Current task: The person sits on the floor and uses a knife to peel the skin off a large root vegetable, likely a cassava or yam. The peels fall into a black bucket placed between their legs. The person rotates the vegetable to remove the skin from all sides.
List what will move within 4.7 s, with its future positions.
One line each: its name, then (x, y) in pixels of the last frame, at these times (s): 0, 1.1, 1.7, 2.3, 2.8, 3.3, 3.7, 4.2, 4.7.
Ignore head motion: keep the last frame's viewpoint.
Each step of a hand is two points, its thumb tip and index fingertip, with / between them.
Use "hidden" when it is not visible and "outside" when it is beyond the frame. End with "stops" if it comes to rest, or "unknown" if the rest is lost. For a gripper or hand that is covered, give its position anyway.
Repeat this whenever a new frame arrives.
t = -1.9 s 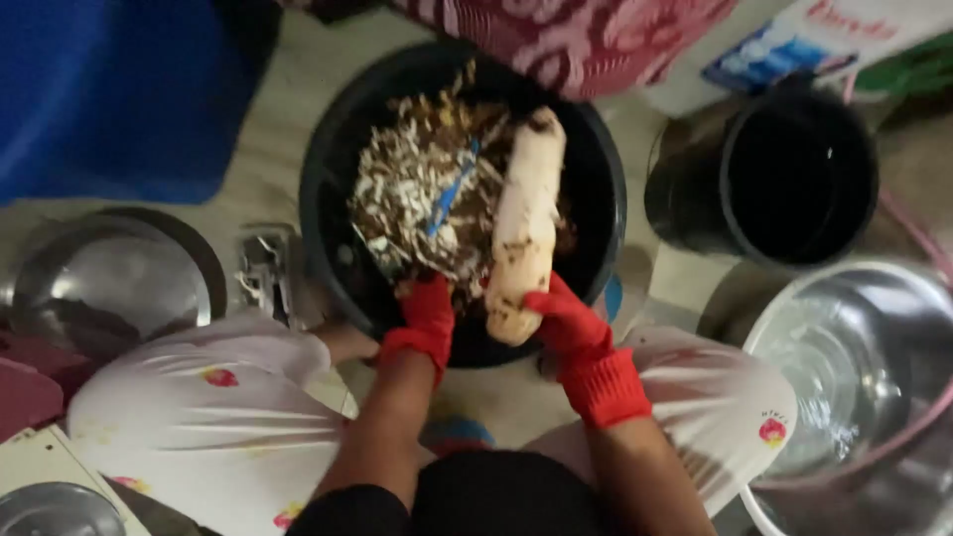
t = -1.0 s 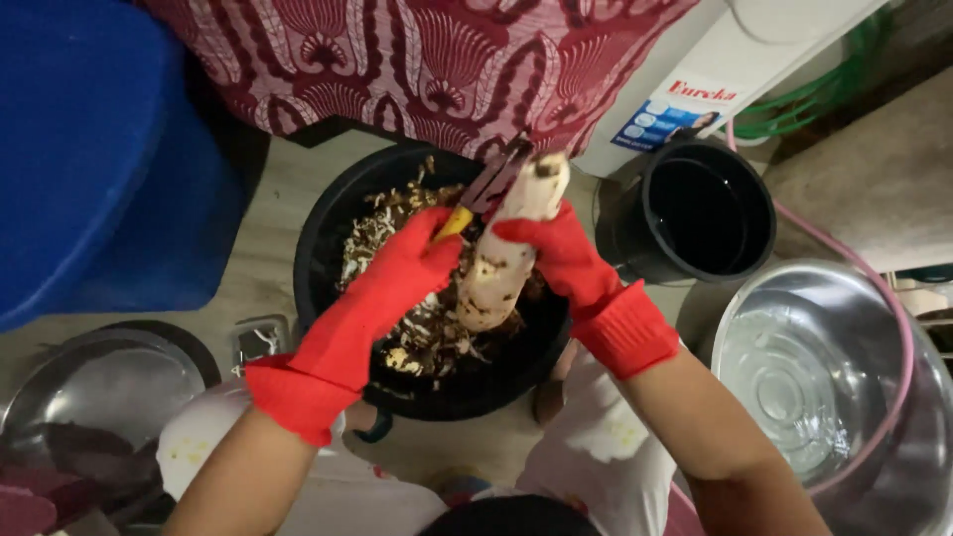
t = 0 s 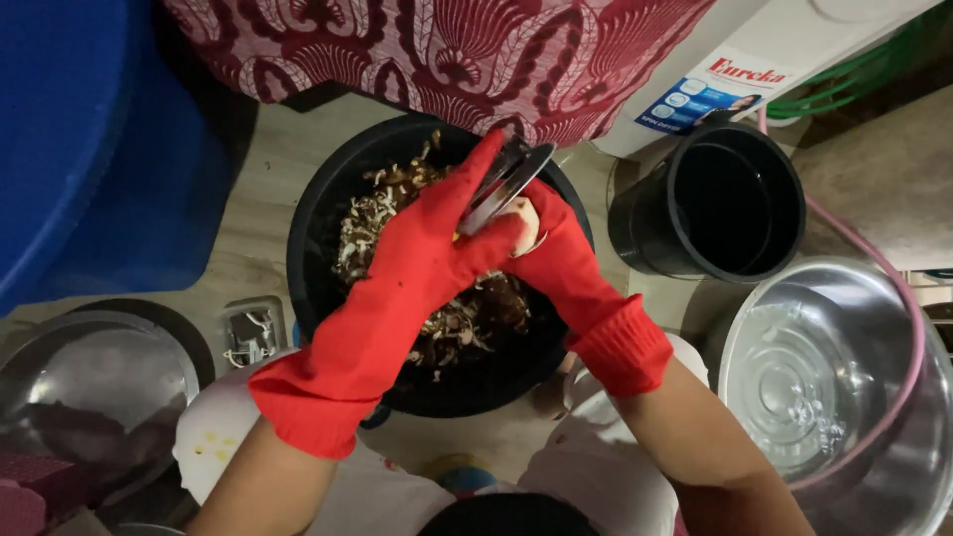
peeled pale cassava root: (515, 231) (523, 225) (505, 243) (504, 246) (502, 251) (500, 261) (495, 272) (516, 284) (498, 312)
yellow-handled knife: (488, 203) (493, 216) (501, 183) (502, 193) (494, 206) (505, 206) (509, 211) (415, 319) (476, 294)
left hand: (514, 222)/(494, 135) (523, 232)/(507, 159) (542, 250)/(493, 126) (534, 235)/(499, 144) (526, 230)/(494, 157) (531, 227)/(508, 153) (524, 224)/(516, 168) (420, 277)/(408, 261) (471, 303)/(471, 263)
right hand: (473, 251)/(486, 191) (477, 225)/(490, 168) (473, 243)/(491, 179) (476, 234)/(492, 183) (480, 225)/(493, 190) (498, 225)/(509, 199) (498, 216)/(507, 197) (551, 247)/(522, 246) (503, 276)/(470, 286)

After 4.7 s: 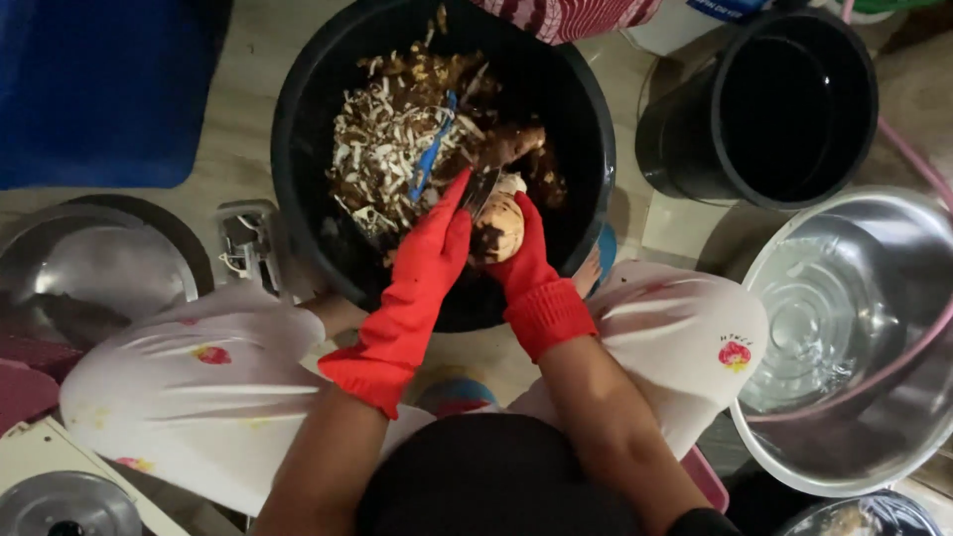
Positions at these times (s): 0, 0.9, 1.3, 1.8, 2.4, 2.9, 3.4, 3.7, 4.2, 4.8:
peeled pale cassava root: (499, 226) (508, 210) (504, 214) (502, 219) (493, 215) (502, 199) (510, 196) (516, 199) (505, 215) (516, 219)
yellow-handled knife: (472, 203) (478, 210) (474, 209) (478, 212) (453, 218) (462, 213) (473, 221) (473, 208) (468, 196) (487, 199)
left hand: (465, 213)/(467, 165) (512, 239)/(481, 167) (509, 234)/(470, 160) (502, 244)/(474, 170) (482, 217)/(460, 175) (492, 244)/(450, 163) (500, 240)/(485, 182) (501, 241)/(473, 165) (476, 212)/(464, 169) (525, 252)/(491, 142)
right hand: (507, 185)/(470, 196) (528, 160)/(476, 174) (529, 171)/(483, 193) (523, 185)/(473, 187) (514, 179)/(467, 179) (525, 174)/(481, 176) (525, 170)/(488, 175) (528, 163)/(485, 166) (507, 171)/(481, 194) (501, 183)/(474, 200)

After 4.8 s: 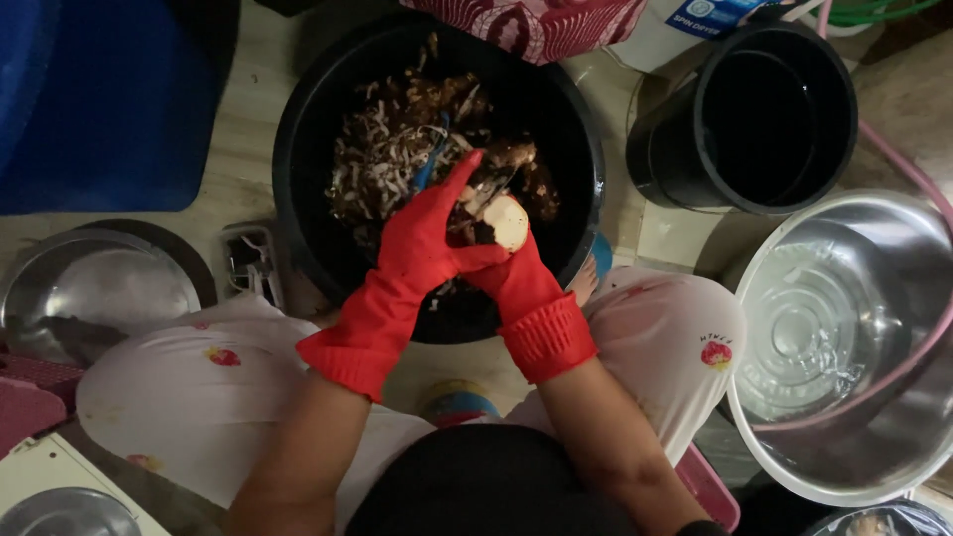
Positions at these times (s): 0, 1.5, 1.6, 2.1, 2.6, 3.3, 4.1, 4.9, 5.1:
peeled pale cassava root: (505, 225) (506, 224) (508, 224) (499, 223) (473, 213) (485, 211) stops
yellow-handled knife: (475, 205) (480, 212) (483, 212) (453, 198) (413, 215) (410, 215) hidden (484, 260) (477, 243)
left hand: (514, 255)/(477, 152) (491, 239)/(490, 169) (494, 241)/(491, 174) (453, 198)/(454, 155) (392, 196)/(371, 188) (417, 210)/(420, 198) (471, 281)/(475, 249) (482, 276)/(479, 234) (481, 261)/(473, 227)
right hand: (490, 191)/(464, 208) (481, 192)/(454, 205) (479, 191)/(453, 204) (479, 189)/(450, 202) (467, 201)/(451, 202) (499, 195)/(458, 197) (495, 221)/(470, 214) (501, 206)/(459, 209) (517, 203)/(475, 203)

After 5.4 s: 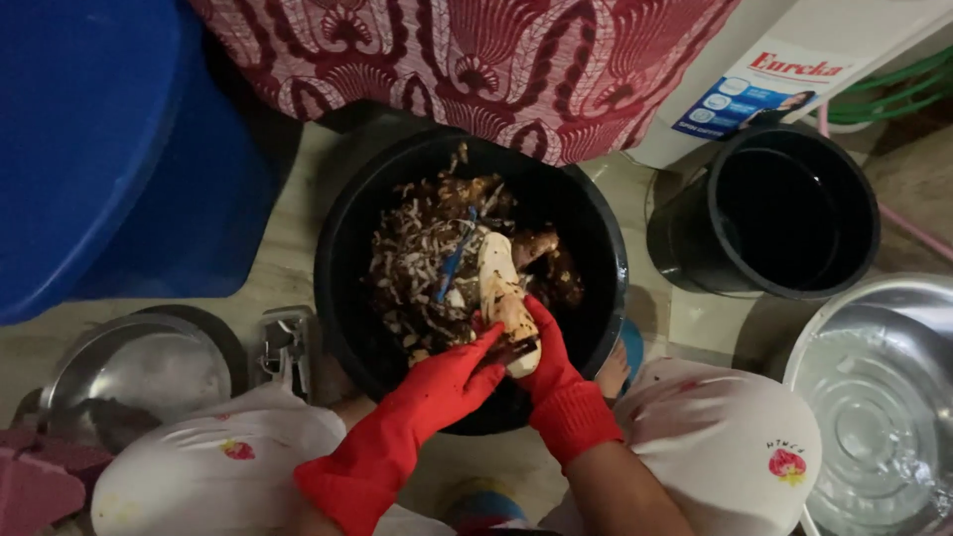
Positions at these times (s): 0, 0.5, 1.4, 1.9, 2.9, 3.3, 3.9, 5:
peeled pale cassava root: (508, 304) (514, 301) (511, 300) (506, 305) (507, 324) (508, 326) (500, 331) (517, 321)
yellow-handled knife: (503, 353) (505, 350) (468, 319) (466, 295) (471, 309) (474, 309) (465, 295) (469, 309)
left hand: (499, 373)/(498, 326) (501, 370)/(500, 324) (462, 296)/(456, 294) (469, 305)/(464, 284) (470, 325)/(461, 303) (471, 317)/(464, 300) (468, 294)/(459, 283) (475, 316)/(463, 303)
right hand: (532, 293)/(482, 297) (527, 307)/(499, 285) (539, 288)/(495, 294) (526, 294)/(494, 306) (532, 322)/(489, 337) (533, 317)/(490, 337) (530, 326)/(489, 327) (543, 316)/(496, 324)

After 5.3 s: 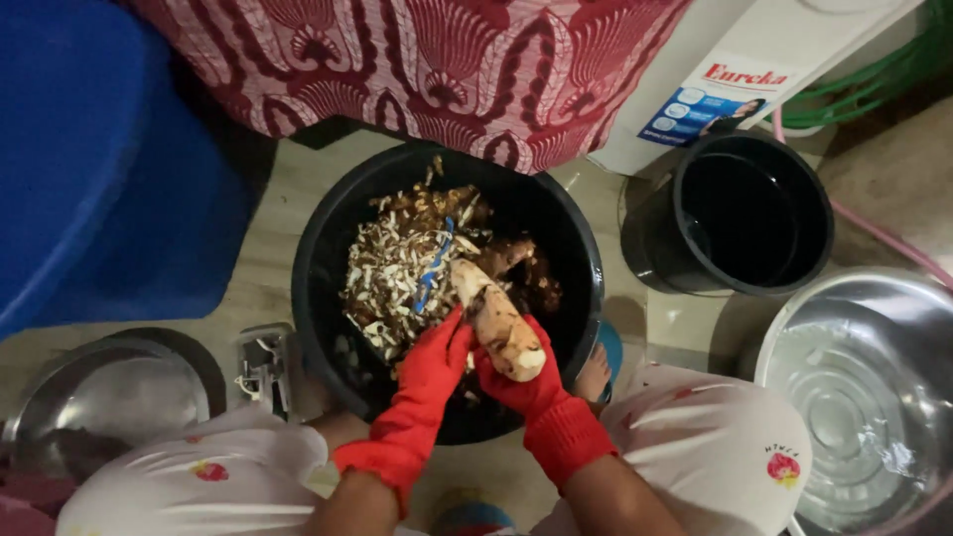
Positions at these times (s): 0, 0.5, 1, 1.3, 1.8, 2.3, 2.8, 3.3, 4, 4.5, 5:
peeled pale cassava root: (496, 319) (488, 313) (466, 320) (588, 233) (745, 477) hidden hidden hidden hidden hidden hidden
yellow-handled knife: (466, 316) (484, 342) (428, 331) (427, 346) (402, 367) (391, 376) (412, 352) (406, 336) (413, 339) (449, 370) (449, 370)
blue vegetable peeler: (433, 268) (433, 268) (433, 268) (433, 268) (433, 268) (433, 268) (433, 268) (433, 268) (433, 268) (442, 245) (428, 302)
brown unpeeled cassava root: (502, 259) (502, 259) (502, 259) (502, 259) (502, 259) (502, 259) (502, 259) (489, 282) (480, 332) (488, 317) (491, 311)
left hand: (461, 326)/(454, 305) (478, 377)/(465, 332) (419, 326)/(411, 304) (410, 301)/(405, 279) (387, 304)/(403, 315) (379, 313)/(376, 315) (418, 316)/(405, 315) (409, 324)/(414, 339) (418, 351)/(400, 328) (432, 279)/(427, 272) (438, 321)/(424, 314)
right hand: (517, 313)/(474, 321) (503, 327)/(477, 305) (478, 313)/(456, 324) (585, 265)/(568, 242) (771, 488)/(738, 463) unknown

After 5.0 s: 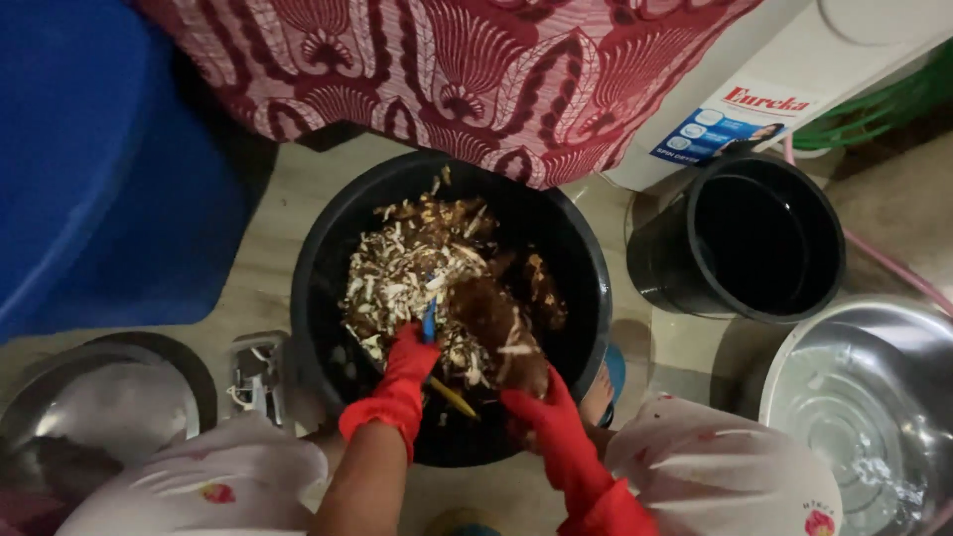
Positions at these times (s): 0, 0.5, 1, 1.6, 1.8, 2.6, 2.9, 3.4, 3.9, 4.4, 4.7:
blue vegetable peeler: (429, 319) (441, 309) (465, 320) (481, 326) (428, 266) (460, 285) (457, 287) (471, 308) (473, 317) (461, 293) (425, 265)
brown unpeeled cassava root: (502, 339) (484, 333) (488, 324) (486, 326) (491, 326) (493, 320) (491, 318) (495, 314) (494, 319) (493, 322) (486, 313)
left hand: (439, 338)/(425, 331) (431, 334)/(424, 325) (449, 340)/(452, 343) (443, 340)/(438, 344) (419, 278)/(409, 291) (446, 309)/(445, 330) (446, 310)/(440, 323) (458, 331)/(450, 340) (461, 343)/(452, 343) (450, 319)/(444, 321) (422, 285)/(419, 302)
right hand: (502, 390)/(521, 355) (484, 352)/(491, 358) (509, 330)/(504, 351) (529, 348)/(515, 348) (530, 341)/(516, 345) (525, 329)/(512, 336) (527, 325)/(515, 341) (520, 342)/(520, 330) (523, 317)/(512, 340) (520, 319)/(518, 336) (513, 331)/(526, 322)

